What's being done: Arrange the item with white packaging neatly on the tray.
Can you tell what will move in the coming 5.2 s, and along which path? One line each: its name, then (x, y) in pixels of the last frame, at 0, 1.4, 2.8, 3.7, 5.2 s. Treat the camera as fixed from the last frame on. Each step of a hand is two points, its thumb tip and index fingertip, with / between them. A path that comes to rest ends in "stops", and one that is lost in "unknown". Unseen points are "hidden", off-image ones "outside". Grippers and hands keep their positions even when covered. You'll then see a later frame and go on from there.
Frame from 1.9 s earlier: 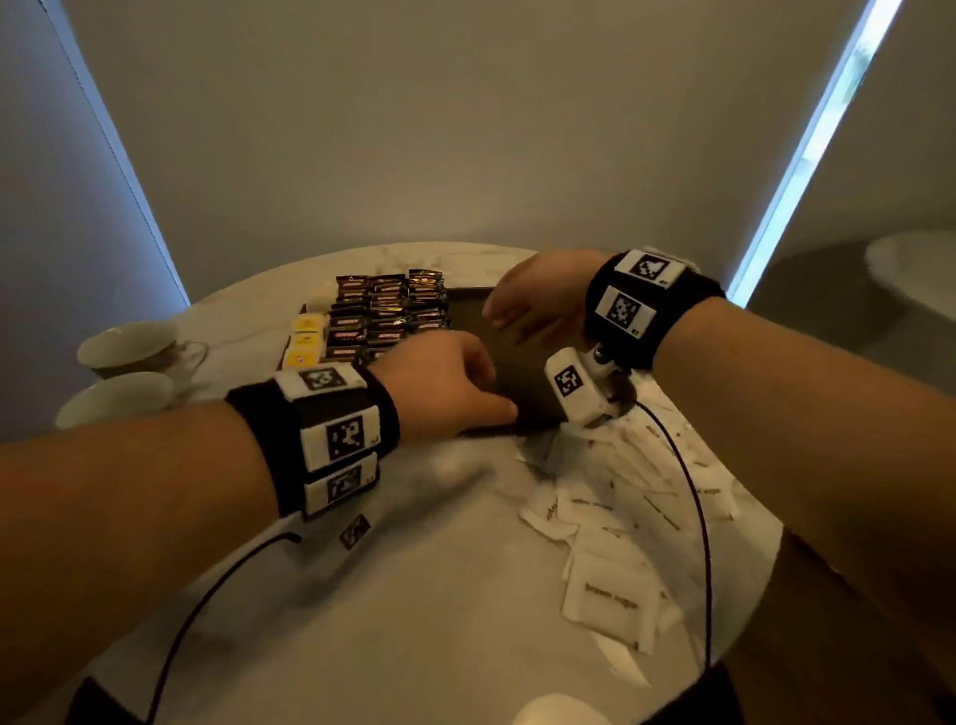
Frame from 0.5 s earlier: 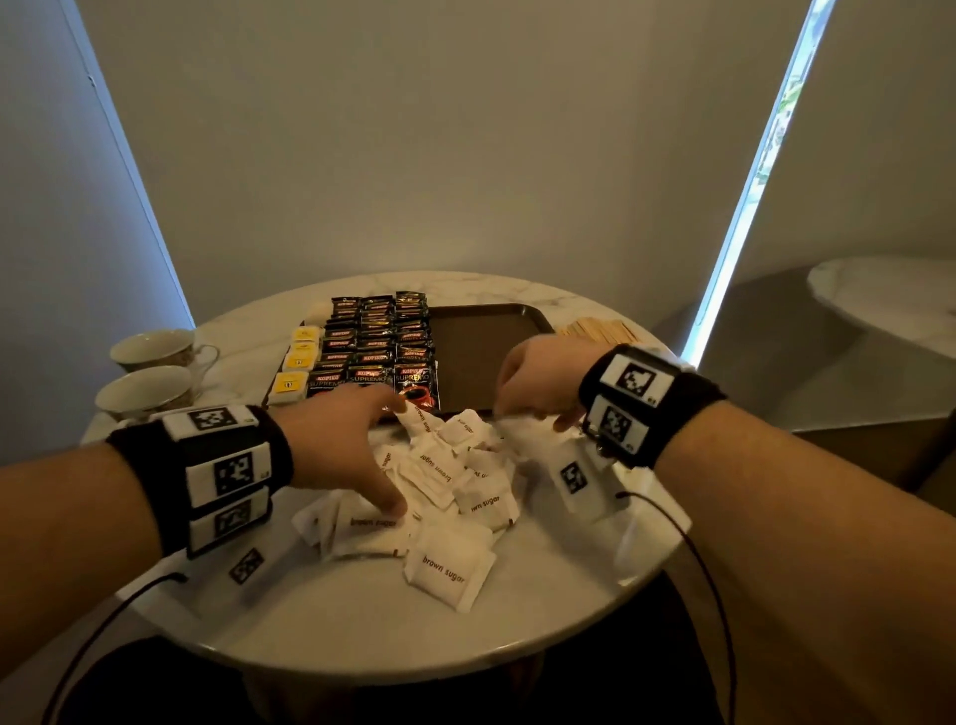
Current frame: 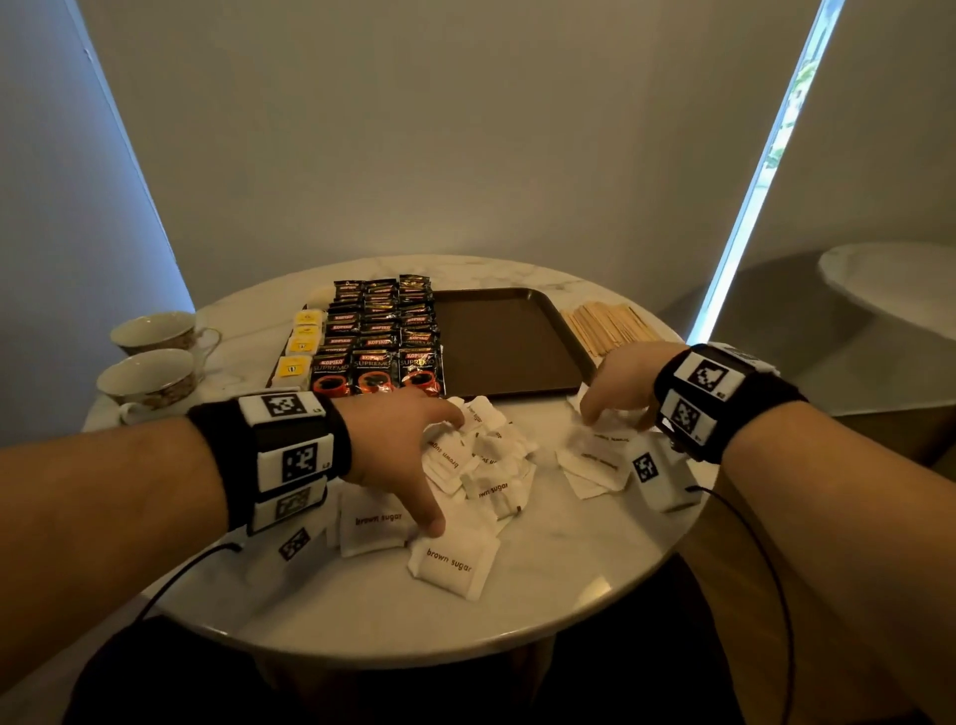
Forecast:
handful of white sugar packets: hidden hidden hidden (401, 278) (362, 285)
left hand: (445, 519)/(465, 415) (429, 415)/(391, 392) (372, 379)/(393, 377) (413, 258)/(422, 267) (382, 273)/(379, 270)
right hand: (582, 422)/(598, 403) (468, 387)/(464, 386) (427, 473)/(402, 430) (413, 284)/(409, 258) (432, 278)/(429, 267)

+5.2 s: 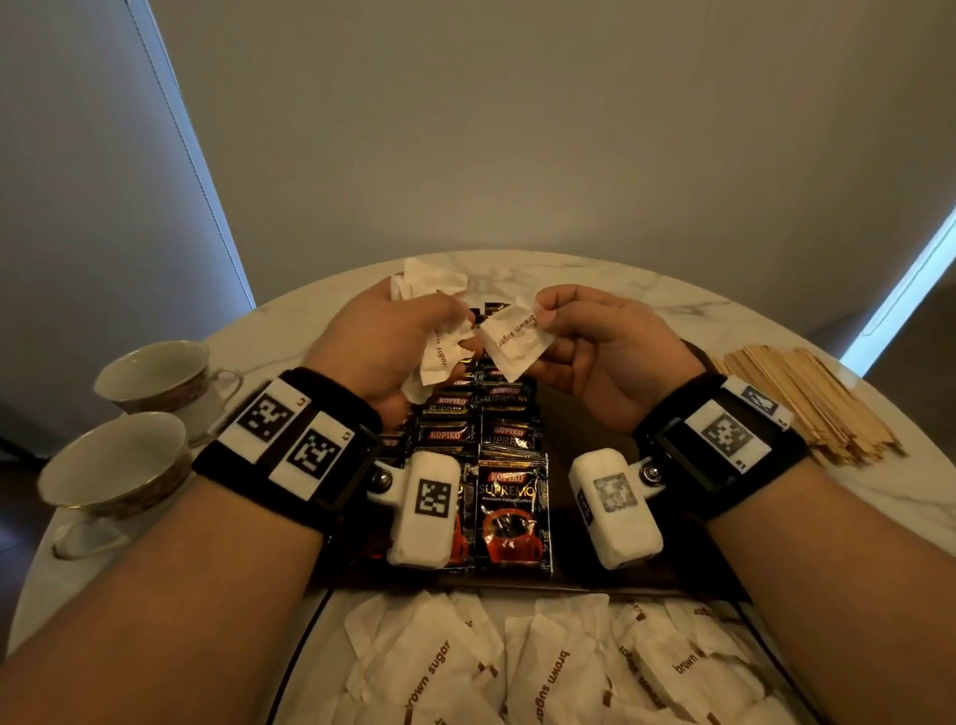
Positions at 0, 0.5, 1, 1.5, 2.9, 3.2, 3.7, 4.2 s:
handful of white sugar packets: (433, 321) (447, 334) (431, 323) (411, 316) (440, 337) (440, 343) (428, 322) (423, 324)
white sugar packet: (514, 338) (504, 327) (502, 324) (565, 307) (536, 330) stops
white sugar packet: hidden hidden hidden hidden hidden (481, 323) (500, 308) (491, 328)
left hand: (463, 306)/(459, 299) (501, 326)/(493, 312) (479, 311)/(475, 298) (447, 282)/(441, 287) (468, 334)/(469, 329) (492, 345)/(496, 330) (481, 327)/(477, 305) (473, 346)/(463, 313)
right hand: (538, 319)/(537, 305) (518, 328)/(501, 319) (533, 299)/(525, 308) (581, 327)/(587, 319) (546, 289)/(534, 308) (483, 316)/(495, 320) (486, 340)/(475, 317) (501, 302)/(502, 301)

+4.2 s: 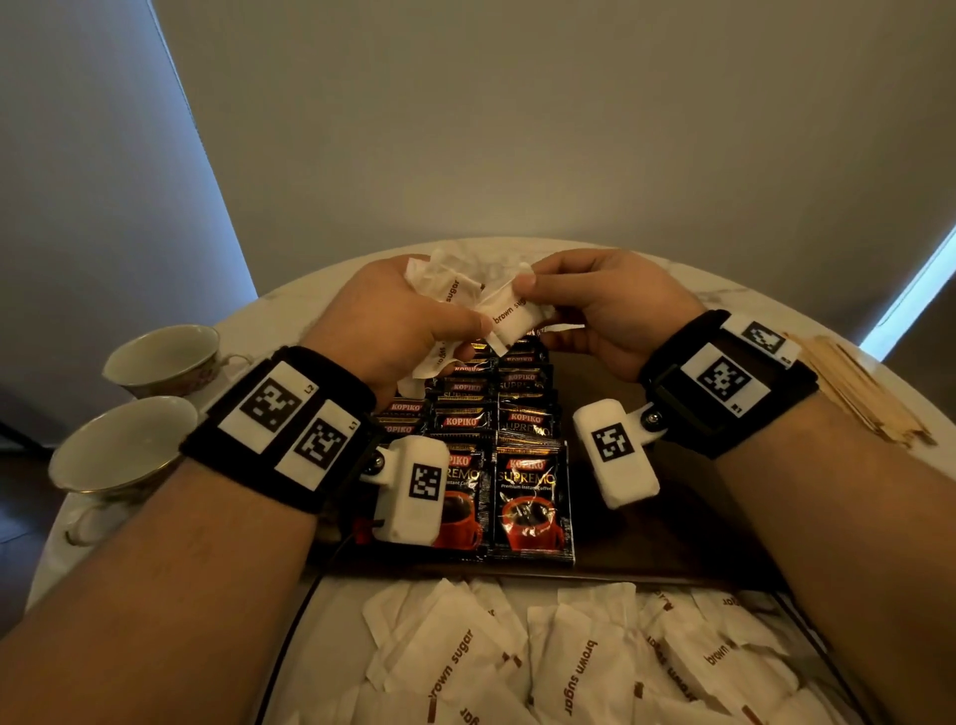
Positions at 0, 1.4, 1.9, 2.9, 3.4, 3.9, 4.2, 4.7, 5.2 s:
handful of white sugar packets: (439, 306) (422, 306) (444, 316) (432, 306) (437, 304) (434, 296) (424, 292) (424, 293) (431, 297)
white sugar packet: (509, 311) (569, 323) (558, 320) hidden hidden (563, 314) stops
white sugar packet: hidden hidden hidden (505, 275) (521, 297) (507, 279) (587, 312) (572, 328) (563, 326)
left hand: (491, 330)/(480, 296) (463, 297)/(449, 294) (473, 324)/(478, 323) (496, 273)/(481, 283) (496, 318)/(484, 291) (481, 298)/(462, 285) (466, 293)/(447, 291) (467, 290)/(448, 293) (468, 295)/(462, 301)
right hand: (519, 284)/(520, 284) (602, 315)/(600, 316) (580, 300)/(575, 303) (503, 296)/(504, 274) (505, 297)/(504, 279) (535, 285)/(539, 273) (610, 324)/(610, 316) (600, 328)/(597, 328) (583, 321)/(580, 328)

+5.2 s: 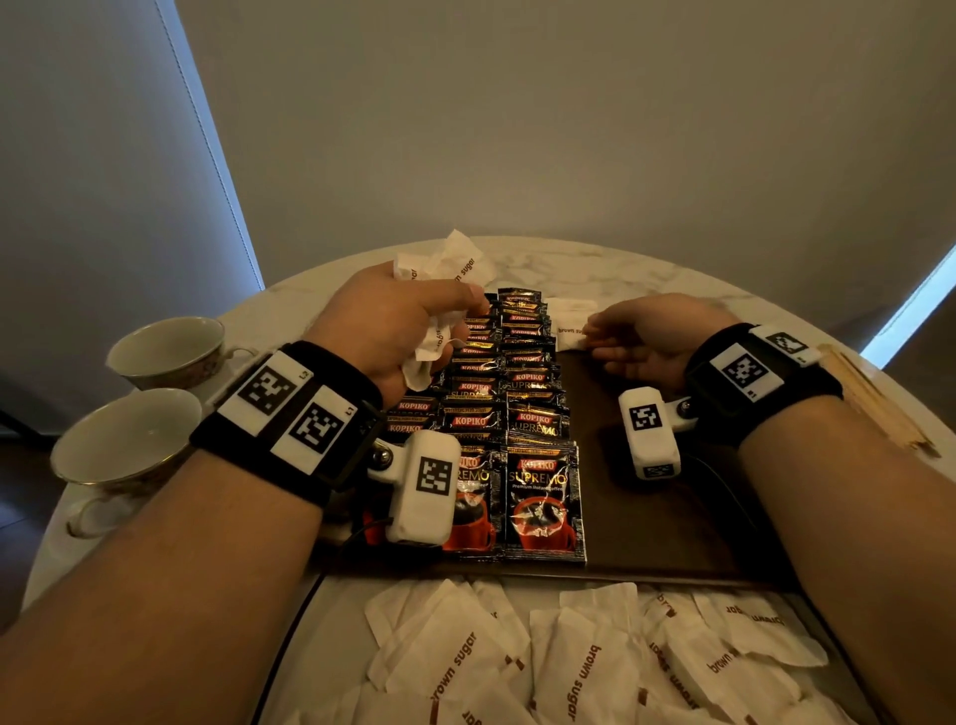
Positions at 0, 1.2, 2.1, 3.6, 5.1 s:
handful of white sugar packets: (439, 294) (448, 315) (429, 314) (444, 329) (448, 290)
white sugar packet: hidden (512, 289) (579, 337) hidden hidden
left hand: (477, 294)/(471, 300) (488, 276)/(481, 286) (467, 270)/(463, 282) (459, 284)/(472, 284) (510, 298)/(493, 295)
right hand: (589, 323)/(587, 330) (532, 301)/(533, 290) (613, 337)/(602, 335) (522, 309)/(513, 290) (527, 304)/(521, 287)

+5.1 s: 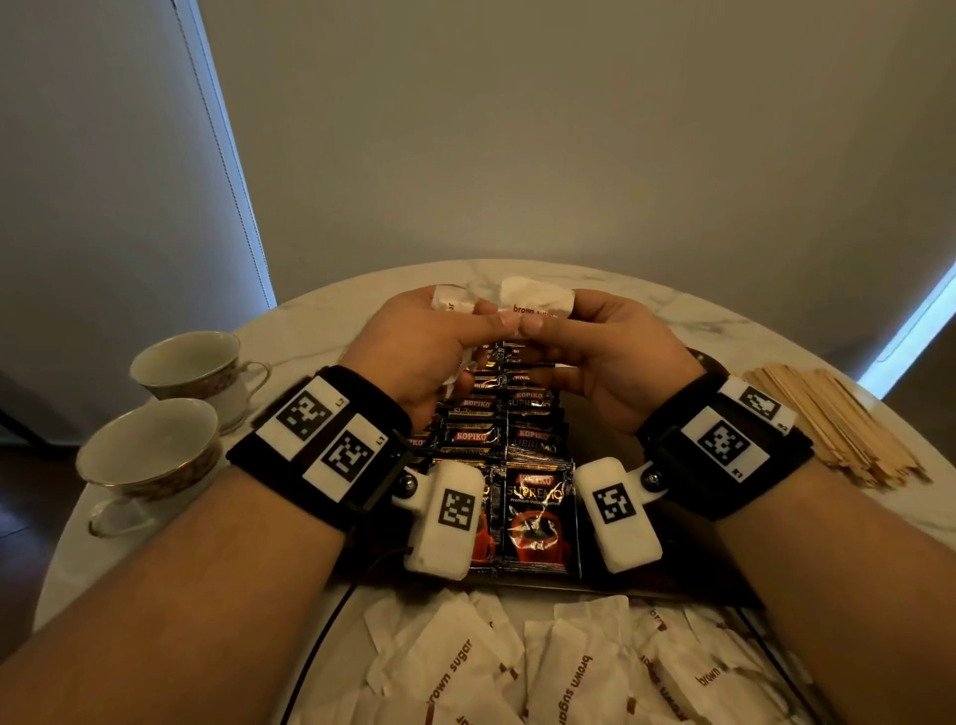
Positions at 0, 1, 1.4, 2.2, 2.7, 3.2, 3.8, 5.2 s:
handful of white sugar packets: (453, 311) (442, 325) (443, 330) (474, 359) (461, 363) (465, 325) (438, 332) (444, 351)
white sugar packet: (535, 300) (588, 348) (578, 367) stops
white sugar packet: hidden hidden hidden hidden (532, 313) (535, 321) (513, 327) (570, 375)
left hand: (510, 319)/(495, 317) (488, 305)/(480, 312) (485, 306)/(477, 312) (478, 363)/(530, 346) (504, 325)/(514, 328) (515, 368)/(502, 353) (489, 297)/(483, 309) (483, 313)/(481, 315)
right hand: (526, 326)/(521, 310) (614, 356)/(606, 346) (605, 368)/(598, 366) (531, 331)/(520, 330) (554, 302)/(566, 304) (518, 330)/(515, 323) (536, 315)/(527, 319) (582, 359)/(580, 373)

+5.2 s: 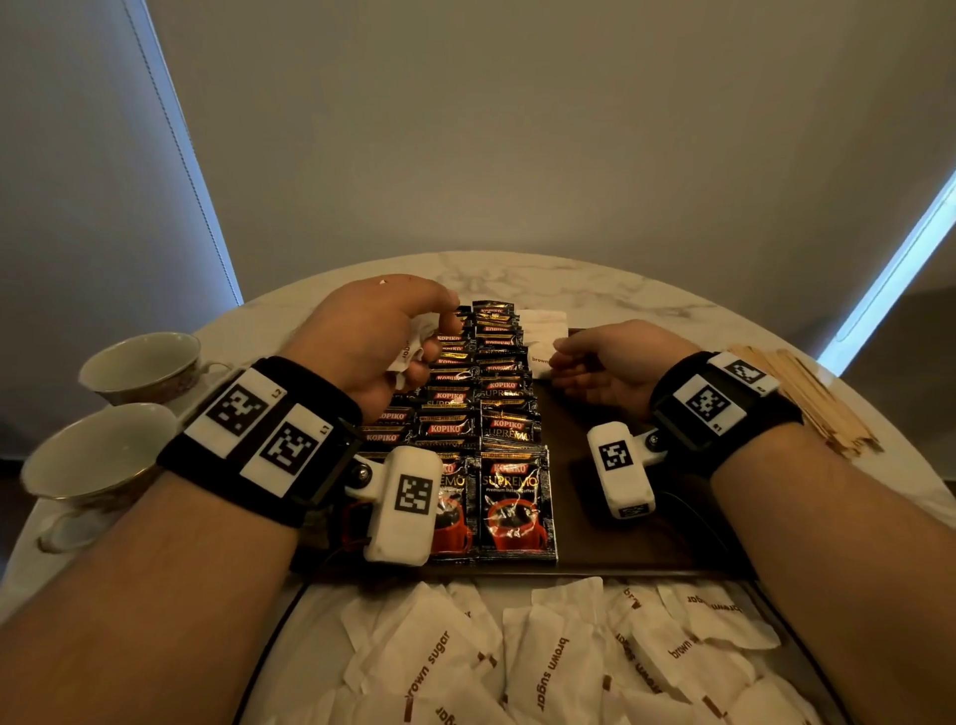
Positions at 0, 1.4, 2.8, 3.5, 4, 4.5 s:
handful of white sugar packets: (414, 344) (445, 377) hidden hidden hidden (411, 349)
white sugar packet: hidden (488, 318) (510, 335) (483, 301) (516, 304) (554, 366)
left hand: (452, 304)/(450, 306) (445, 378)/(484, 334) (499, 300)/(484, 324) (467, 292)/(459, 309) (476, 292)/(472, 305) (458, 299)/(457, 302)
right hand: (554, 347)/(552, 361) (486, 346)/(495, 323) (487, 305)/(488, 303) (499, 322)/(485, 318) (541, 305)/(535, 296) (585, 368)/(575, 363)

